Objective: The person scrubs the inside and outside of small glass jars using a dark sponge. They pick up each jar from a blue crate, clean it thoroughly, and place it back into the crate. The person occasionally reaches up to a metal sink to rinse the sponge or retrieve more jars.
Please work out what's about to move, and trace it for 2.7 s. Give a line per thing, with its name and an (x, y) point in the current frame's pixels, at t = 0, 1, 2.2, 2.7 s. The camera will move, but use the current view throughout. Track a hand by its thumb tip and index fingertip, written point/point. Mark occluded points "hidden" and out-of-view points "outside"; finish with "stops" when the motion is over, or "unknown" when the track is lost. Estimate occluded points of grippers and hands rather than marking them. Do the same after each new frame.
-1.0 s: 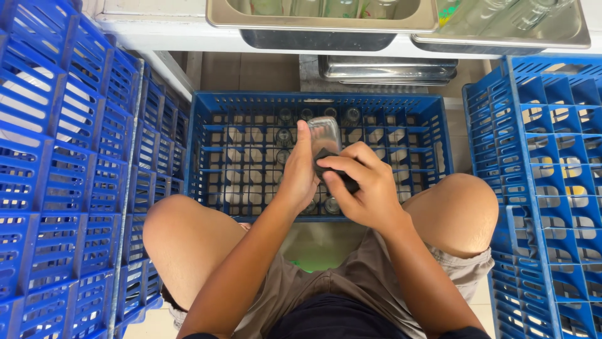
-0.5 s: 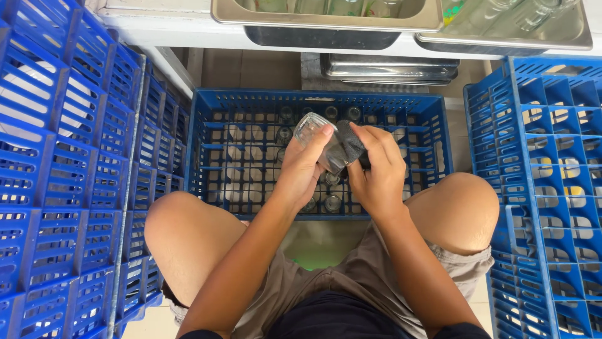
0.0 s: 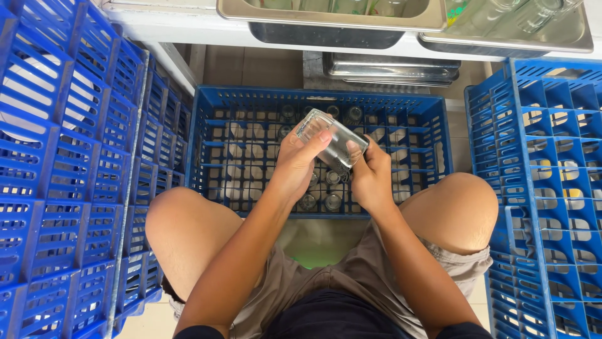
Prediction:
small clear glass jar: (331, 139) (335, 139) (338, 130) (361, 153)
dark sponge: (361, 143) (365, 144) (368, 164) (370, 179)
left hand: (335, 137)/(330, 119) (335, 131)/(341, 131) (349, 147)/(336, 116) (364, 171)/(359, 142)
right hand: (355, 136)/(344, 154) (358, 142)/(355, 144) (368, 161)/(371, 142) (377, 164)/(370, 153)

